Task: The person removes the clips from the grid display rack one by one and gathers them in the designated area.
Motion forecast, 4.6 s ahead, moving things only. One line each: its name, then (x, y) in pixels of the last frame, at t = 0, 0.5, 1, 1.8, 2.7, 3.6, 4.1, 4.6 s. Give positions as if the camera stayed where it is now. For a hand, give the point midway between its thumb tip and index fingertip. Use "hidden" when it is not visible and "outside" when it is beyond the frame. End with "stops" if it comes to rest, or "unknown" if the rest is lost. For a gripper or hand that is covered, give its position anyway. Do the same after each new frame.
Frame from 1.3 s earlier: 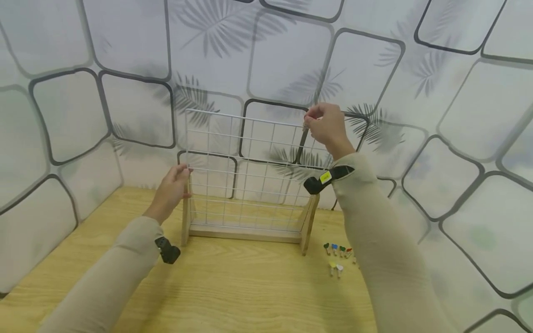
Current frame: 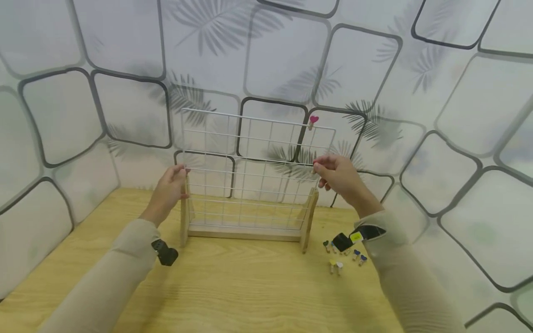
red heart clip: (316, 168) (332, 216) (346, 250) (347, 267) stops
pink heart clip: (312, 122) (312, 122) (312, 122) (312, 122) (312, 122) (312, 122) (312, 125) (313, 143)
right hand: (313, 166) (331, 211) (344, 246) (345, 263) (356, 177) (322, 108) (310, 118) (312, 136)

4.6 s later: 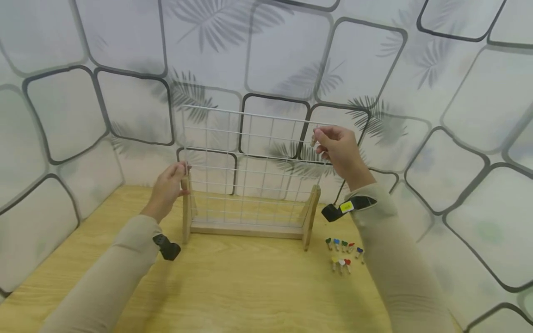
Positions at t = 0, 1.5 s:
pink heart clip: (315, 140) (357, 257)
right hand: (313, 133) (354, 249)

